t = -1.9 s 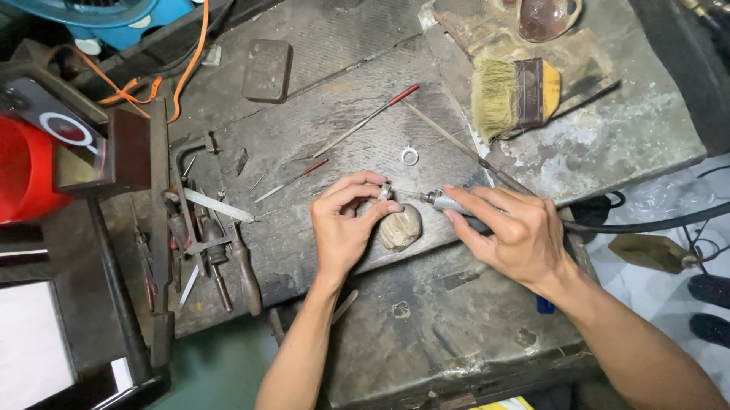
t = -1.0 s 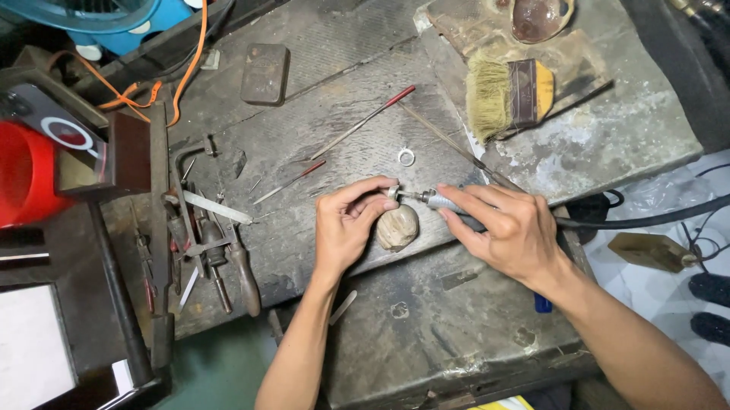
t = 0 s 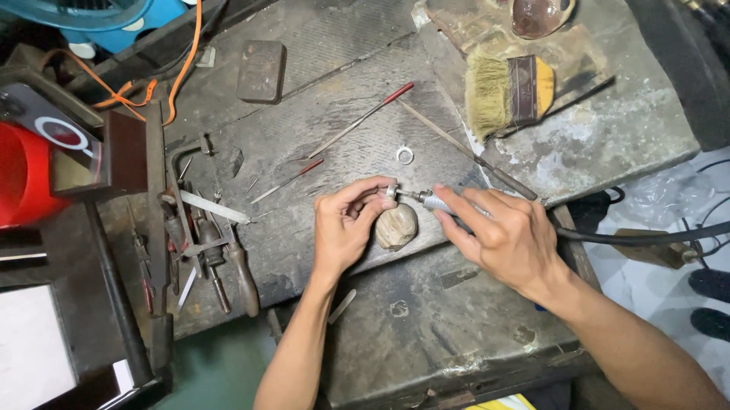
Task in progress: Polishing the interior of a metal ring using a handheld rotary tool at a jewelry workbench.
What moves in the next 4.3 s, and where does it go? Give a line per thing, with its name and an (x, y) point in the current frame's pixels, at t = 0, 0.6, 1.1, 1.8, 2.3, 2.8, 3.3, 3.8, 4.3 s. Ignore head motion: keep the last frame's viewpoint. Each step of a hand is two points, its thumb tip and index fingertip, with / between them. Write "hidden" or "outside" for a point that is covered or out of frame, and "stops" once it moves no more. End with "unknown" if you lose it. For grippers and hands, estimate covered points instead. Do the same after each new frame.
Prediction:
silver ring with ornate head: (391, 191) (390, 194) (390, 194) (390, 191) (385, 188) (382, 190) (373, 186) (377, 185) (387, 190)
grey rotary tool handpiece: (449, 204) (446, 211) (448, 212) (461, 201) (462, 195) (458, 197) stops
left hand: (393, 199)/(391, 177) (394, 198)/(392, 178) (393, 200)/(391, 180) (395, 200)/(390, 185) (393, 199)/(380, 193) (389, 202)/(381, 191) (377, 198)/(376, 190) (377, 198)/(366, 176) (388, 202)/(382, 179)
right hand: (441, 212)/(439, 200) (440, 217)/(437, 204) (440, 216)/(437, 204) (452, 205)/(450, 194) (452, 199)/(452, 186) (449, 202)/(450, 189) (449, 204)/(451, 187) (451, 204)/(451, 188) (451, 210)/(445, 197)

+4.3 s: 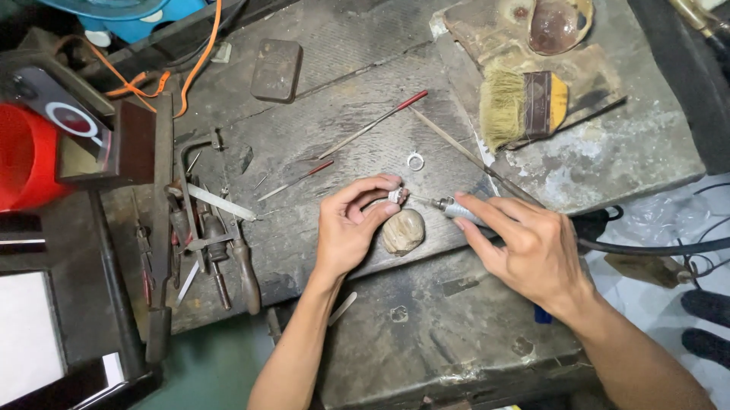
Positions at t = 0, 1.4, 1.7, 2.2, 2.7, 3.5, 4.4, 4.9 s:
grey rotary tool handpiece: (468, 212) (448, 216) (447, 217) (475, 209) (468, 211) (449, 216) (464, 215) (473, 209)
left hand: (398, 208)/(392, 185) (403, 207)/(402, 188) (403, 207)/(403, 190) (390, 195)/(389, 171) (397, 199)/(394, 169) (406, 204)/(408, 185) (397, 201)/(397, 181) (397, 202)/(392, 172)
right hand: (462, 219)/(456, 206) (440, 226)/(439, 208) (439, 227)/(439, 209) (468, 220)/(464, 205) (461, 220)/(458, 205) (441, 227)/(442, 208) (457, 225)/(456, 208) (466, 213)/(463, 202)

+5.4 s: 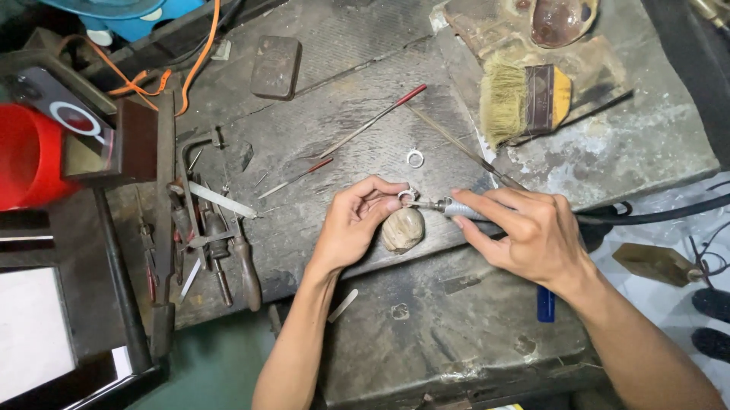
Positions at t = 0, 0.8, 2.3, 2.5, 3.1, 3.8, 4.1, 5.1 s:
left hand: (399, 203)/(403, 189) (399, 201)/(404, 194) (399, 200)/(407, 192) (400, 199)/(407, 192) (401, 201)/(408, 194) (400, 199)/(407, 191) (400, 199)/(408, 192) (394, 197)/(399, 172)

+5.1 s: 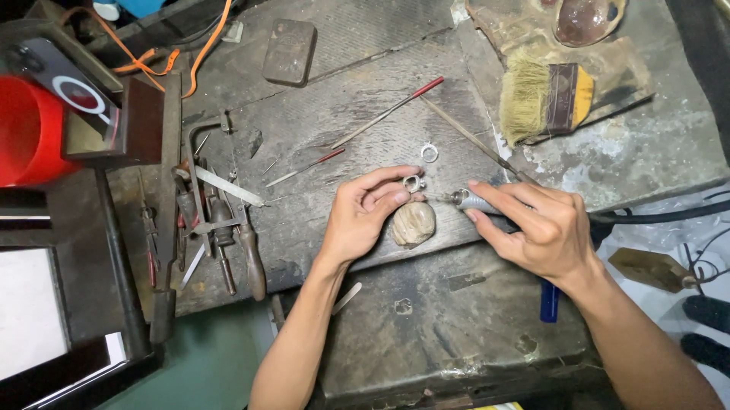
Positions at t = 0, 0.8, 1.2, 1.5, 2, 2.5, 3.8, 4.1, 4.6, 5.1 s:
left hand: (408, 191)/(414, 166) (414, 194)/(427, 175) stops

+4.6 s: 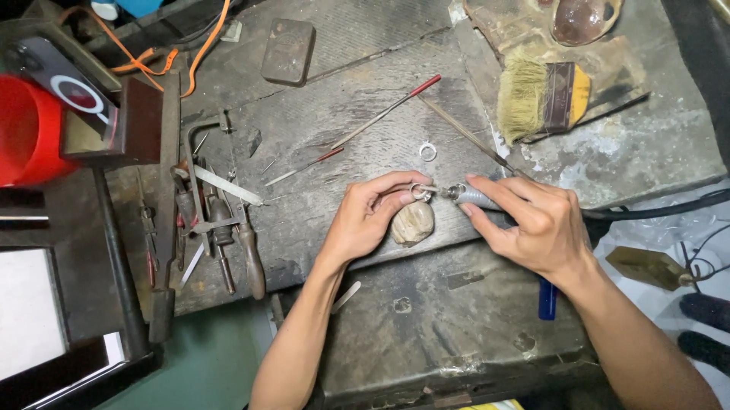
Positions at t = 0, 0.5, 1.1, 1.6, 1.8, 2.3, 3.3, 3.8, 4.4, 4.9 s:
left hand: (414, 193)/(428, 177) (413, 193)/(429, 176) (413, 192)/(429, 177) (413, 193)/(428, 177) (413, 193)/(427, 176) (413, 192)/(426, 177) (413, 196)/(408, 184) stops

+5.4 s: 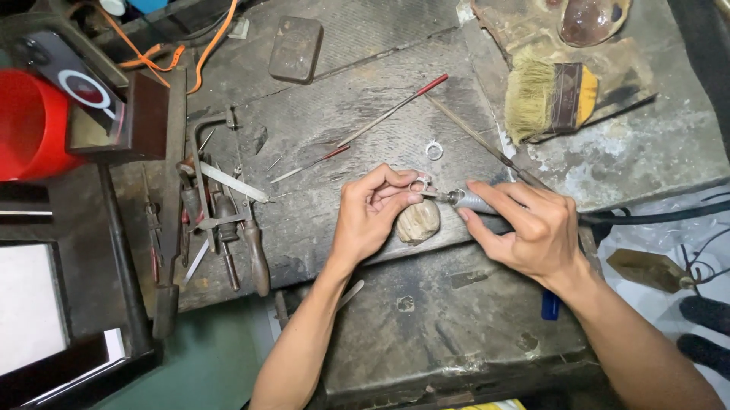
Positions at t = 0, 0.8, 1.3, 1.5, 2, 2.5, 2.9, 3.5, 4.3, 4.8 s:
left hand: (416, 196)/(411, 184) (418, 191)/(424, 170) (419, 193)/(425, 166) (421, 192)/(429, 169) (422, 191)/(430, 171) (421, 191)/(429, 173) (421, 190)/(431, 172) (423, 193)/(425, 170) (419, 194)/(419, 172) (420, 195)/(418, 174)

